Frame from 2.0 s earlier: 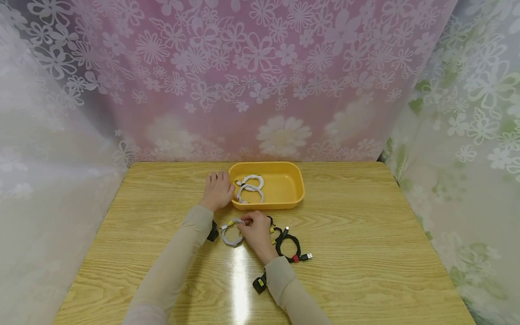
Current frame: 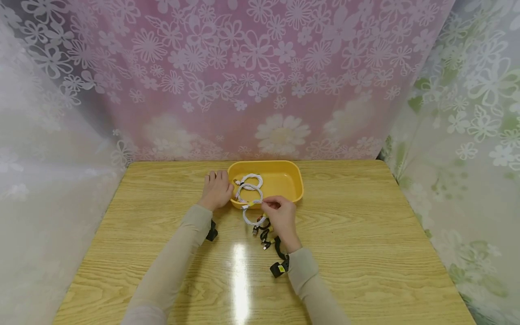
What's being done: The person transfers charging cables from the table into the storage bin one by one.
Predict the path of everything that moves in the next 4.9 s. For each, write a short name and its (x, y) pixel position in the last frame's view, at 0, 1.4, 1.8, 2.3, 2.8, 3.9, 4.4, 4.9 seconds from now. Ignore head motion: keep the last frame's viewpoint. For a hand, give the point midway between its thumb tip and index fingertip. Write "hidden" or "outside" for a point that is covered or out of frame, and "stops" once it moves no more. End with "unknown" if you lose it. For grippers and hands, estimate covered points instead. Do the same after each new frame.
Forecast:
light gray coiled cable with yellow tie: (253, 214) (268, 189) stops
right hand: (269, 203) (281, 180) (283, 176) (283, 175) (282, 175) (279, 179) (279, 178) (277, 175)

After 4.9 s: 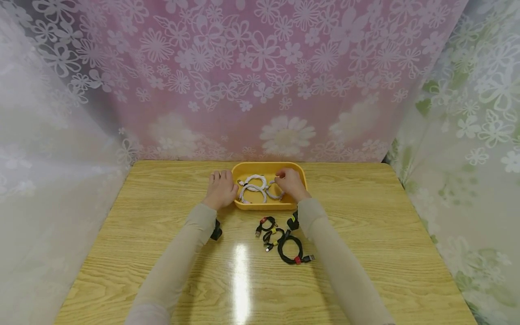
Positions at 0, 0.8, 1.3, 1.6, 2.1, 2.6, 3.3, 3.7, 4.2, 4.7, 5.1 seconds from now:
right hand: (281, 176) (286, 175) (294, 187) (300, 201) (308, 221) (305, 235) (303, 242) stops

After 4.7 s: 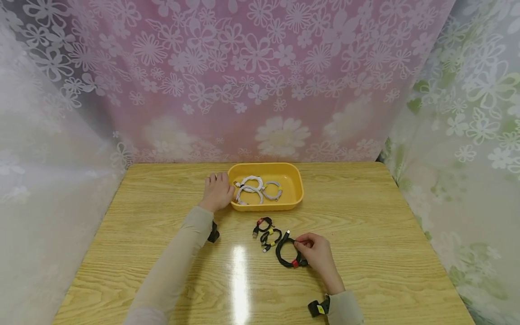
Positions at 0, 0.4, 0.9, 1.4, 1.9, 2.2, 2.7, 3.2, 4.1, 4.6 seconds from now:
large black coiled cable with red tie: (288, 252) (288, 253) (288, 253) (289, 246) (293, 235) (293, 225) (292, 212) (290, 200) (288, 185) (286, 181)
right hand: (301, 242) (300, 244) (300, 244) (304, 238) (308, 227) (309, 217) (307, 205) (305, 194) (302, 180) (298, 176)

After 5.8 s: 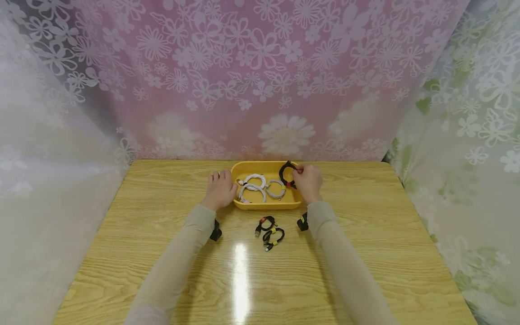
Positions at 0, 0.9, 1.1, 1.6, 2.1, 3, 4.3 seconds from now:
large black coiled cable with red tie: (289, 175) (285, 176) (284, 178) (282, 179) (280, 180) stops
right hand: (301, 169) (296, 170) (295, 171) (294, 173) (289, 174) (283, 177) (287, 169)

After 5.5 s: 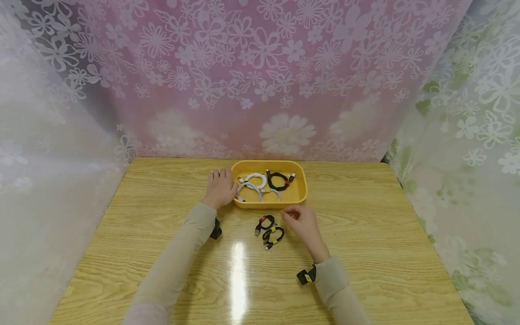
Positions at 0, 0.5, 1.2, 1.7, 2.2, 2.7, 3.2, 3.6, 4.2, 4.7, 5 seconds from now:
small black coiled cable with yellow ties: (273, 235) (273, 235) (273, 236) (274, 237) (275, 237) (277, 234) (279, 228) (283, 219) (286, 207) (288, 199) (290, 192)
right hand: (287, 213) (287, 227) (287, 229) (287, 230) (288, 229) (290, 226) (293, 221) (297, 212) (298, 200) (301, 192) (302, 186)

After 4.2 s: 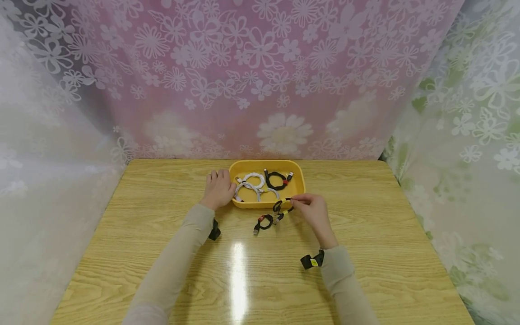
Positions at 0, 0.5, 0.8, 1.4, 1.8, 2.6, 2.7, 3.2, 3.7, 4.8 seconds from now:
small black coiled cable with yellow ties: (284, 207) (286, 198) (288, 192) (289, 187) (289, 188) (288, 192) stops
right hand: (296, 199) (298, 191) (300, 185) (300, 180) (298, 181) (297, 182) (297, 182) (298, 184) (298, 182) (294, 186)

